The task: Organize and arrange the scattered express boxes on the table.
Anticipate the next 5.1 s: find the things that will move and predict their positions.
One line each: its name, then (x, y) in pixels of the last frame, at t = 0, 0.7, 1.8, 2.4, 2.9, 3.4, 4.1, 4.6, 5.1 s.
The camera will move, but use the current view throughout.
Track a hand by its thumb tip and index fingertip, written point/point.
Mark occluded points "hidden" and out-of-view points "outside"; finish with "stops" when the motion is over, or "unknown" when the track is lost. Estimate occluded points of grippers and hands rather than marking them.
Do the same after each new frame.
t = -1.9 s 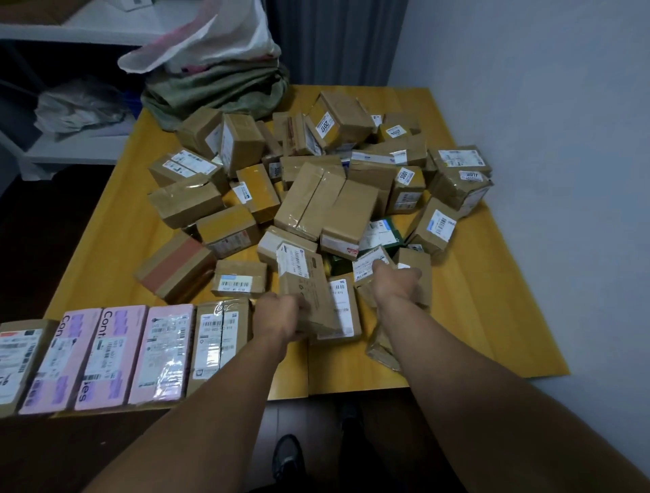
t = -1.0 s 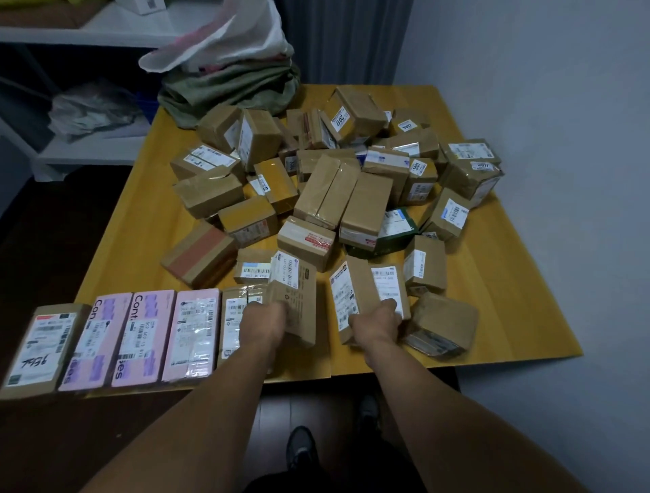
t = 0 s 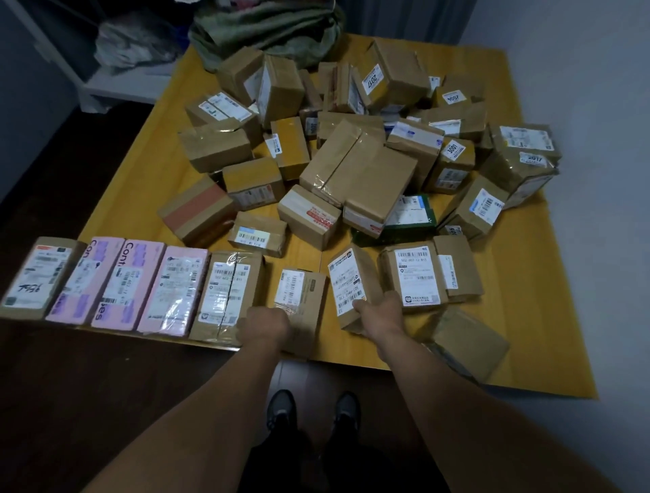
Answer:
flat brown box with narrow label: (299, 308) (286, 305) (290, 317) (290, 317) (290, 317) (290, 317) (290, 317) (290, 317) (281, 311)
small brown box with long shipping label: (354, 287) (354, 277) (324, 234) (301, 175) (302, 183) (301, 189) (311, 196) (300, 206) (277, 228)
green box with white label: (406, 217) (406, 217) (406, 217) (406, 217) (393, 220) (405, 209) (438, 175) (369, 239) (342, 315)
left hand: (270, 316)/(264, 320) (292, 327)/(295, 312) (314, 234)/(318, 238) (311, 169)/(312, 173) (319, 177)/(329, 180) (333, 188)/(339, 190) (354, 195)/(349, 196) (303, 226)/(308, 222) (278, 259)/(280, 254)
right hand: (348, 300)/(372, 296) (344, 297)/(367, 292) (346, 233)/(344, 237) (393, 191)/(400, 208) (405, 223)/(409, 190) (417, 211)/(414, 176) (454, 195)/(488, 134) (403, 250)/(390, 195) (366, 291)/(326, 263)

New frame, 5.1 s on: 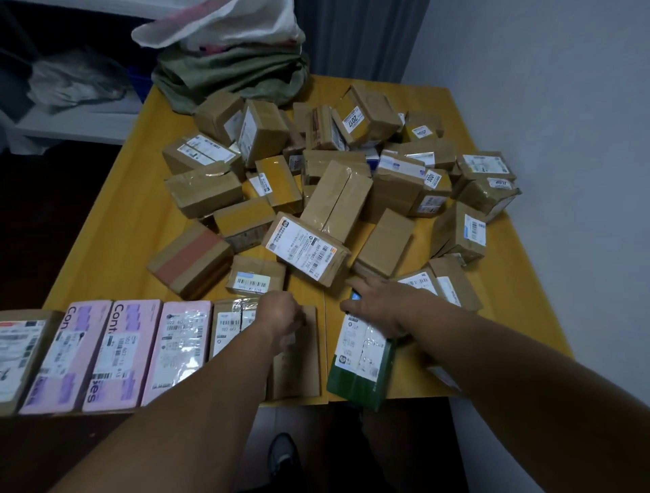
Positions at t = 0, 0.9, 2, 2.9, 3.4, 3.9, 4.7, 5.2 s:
flat brown box with narrow label: (297, 356) (293, 345) (294, 366) (290, 335) stops
green box with white label: (364, 351) (356, 339) (342, 349) stops
brown box with large square label: (418, 288) (418, 288) (418, 288) (424, 304) (430, 280) (441, 262) (439, 258) (444, 265)
small brown box with thin label strip: (454, 285) (454, 285) (454, 285) (454, 285) (454, 253) (453, 233) (446, 235) (446, 235)
taped brown box with shipping label: (443, 374) (443, 374) (443, 374) (494, 359) (497, 276) (488, 263) (492, 258) (492, 258)
left hand: (295, 303)/(299, 298) (323, 362)/(335, 358) (296, 316)/(300, 315) (423, 317)/(412, 311) (427, 303)/(423, 294) (438, 281)/(430, 276) (401, 263)/(358, 249) (379, 258)/(390, 266)
right hand: (389, 325)/(343, 301) (331, 352)/(381, 315) (342, 334)/(372, 319) (495, 339)/(512, 306) (508, 273)/(537, 247) (518, 264)/(509, 261) (447, 269)/(445, 271) (409, 230)/(403, 242)

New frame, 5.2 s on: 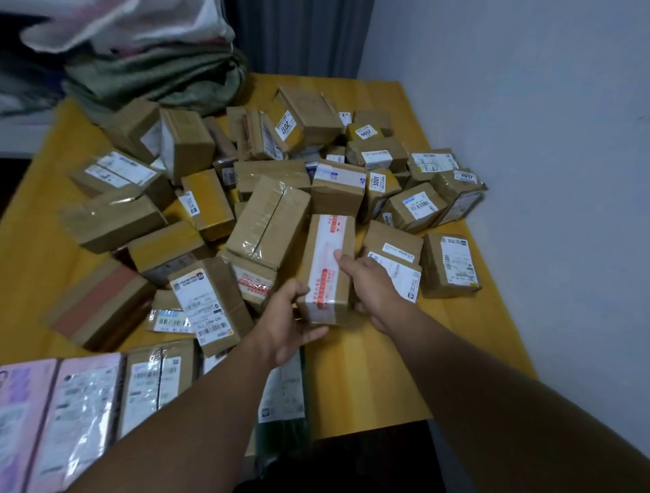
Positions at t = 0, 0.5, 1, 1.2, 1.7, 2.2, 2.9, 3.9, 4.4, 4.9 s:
brown box marked 2490: (328, 268) (338, 271) (335, 289) (338, 302) (353, 361) (337, 375) (337, 378) (327, 371) stops
long brown box with clear tape seam: (268, 222) (268, 222) (268, 222) (268, 222) (268, 222) (268, 222) (268, 222) (268, 222) (277, 208) (274, 201)
left hand: (308, 288)/(324, 293) (295, 297)/(326, 311) (324, 299)/(305, 289) (336, 305)/(313, 278) (277, 337)/(269, 334) (270, 364)/(251, 346) (266, 355)/(255, 346) (309, 219)/(307, 212) (306, 232)/(252, 187) (301, 221)/(244, 184)
right hand: (340, 253)/(340, 263) (347, 258)/(337, 264) (363, 283)/(398, 256) (353, 350)/(345, 261) (327, 368)/(363, 339) (323, 386)/(352, 361) (324, 377)/(355, 354) (342, 210)/(353, 174) (344, 201)/(352, 161) (340, 197)/(352, 153)

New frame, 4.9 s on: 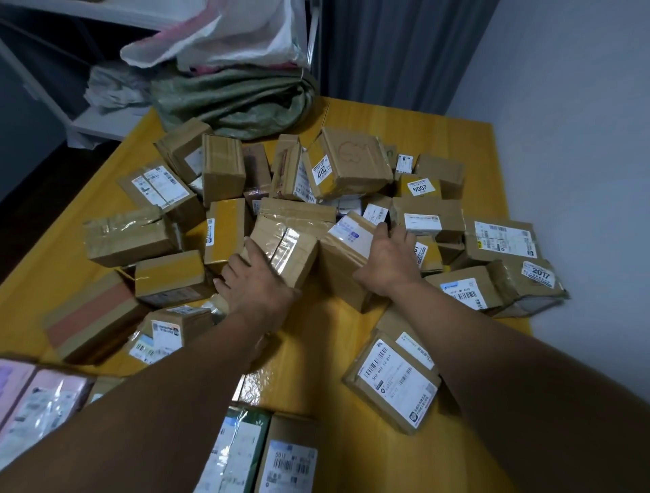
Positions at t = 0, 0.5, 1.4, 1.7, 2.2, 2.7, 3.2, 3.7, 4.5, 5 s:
long brown box with clear tape seam: (276, 259) (288, 305) outside outside outside outside stops
brown box with white and blue tape: (351, 258) (388, 286) outside outside outside outside outside (480, 482) (405, 438) (426, 473)
left hand: (302, 287)/(248, 234) (289, 293)/(303, 302) outside outside outside outside/(356, 483) outside/(358, 489) outside/(451, 436) (383, 436)/(355, 369) (419, 485)/(398, 424)
right hand: (354, 270)/(384, 220) (371, 307)/(447, 256) outside/(569, 488) outside/(540, 491) outside/(521, 473) outside/(505, 462) outside/(512, 475) outside/(541, 439) (513, 432)/(495, 429) outside/(424, 427)

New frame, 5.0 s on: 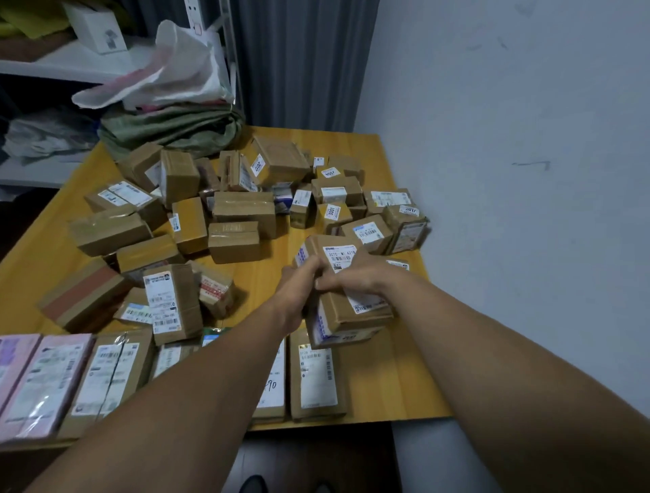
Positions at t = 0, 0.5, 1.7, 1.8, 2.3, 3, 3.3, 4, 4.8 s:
brown box with white and blue tape: (343, 289) (382, 357) (372, 365) stops
long brown taped box: (245, 210) (245, 210) (245, 210) (245, 210) (245, 210) (243, 207) (244, 206) (271, 209) (317, 261)
left hand: (331, 267)/(325, 272) (318, 339)/(317, 340) (317, 317)/(315, 312) (313, 306)/(302, 298) (253, 243)/(252, 241) (226, 206)/(222, 201) (228, 203)/(223, 199) (234, 194)/(243, 203) (301, 238)/(299, 237)
right hand: (308, 286)/(338, 267) (356, 350)/(409, 318) (343, 324)/(380, 299) (340, 311)/(371, 288) (293, 245)/(308, 236) (254, 215)/(271, 204) (255, 203)/(269, 204) (298, 187)/(317, 200) (313, 286)/(331, 215)

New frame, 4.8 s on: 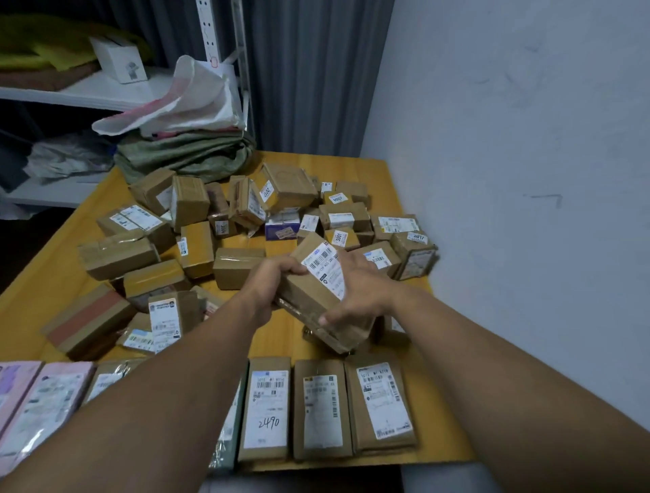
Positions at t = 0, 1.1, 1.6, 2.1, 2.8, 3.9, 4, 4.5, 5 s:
long brown taped box: (323, 292) (442, 393) (432, 402) (434, 404) (434, 405) (440, 385) stops
left hand: (308, 269)/(306, 268) (388, 349)/(380, 340) (385, 362)/(381, 352) (393, 369)/(387, 363) (362, 366)/(354, 359) (262, 306)/(244, 302) (244, 305)/(224, 303) (188, 311)/(137, 306) (182, 289)/(156, 303)
right hand: (319, 319)/(339, 245) (416, 388)/(475, 363) (413, 398)/(464, 374) (416, 400)/(463, 378) (423, 401)/(456, 378) (317, 308)/(331, 297) (301, 311)/(316, 302) (211, 325)/(236, 306) (209, 328)/(235, 300)

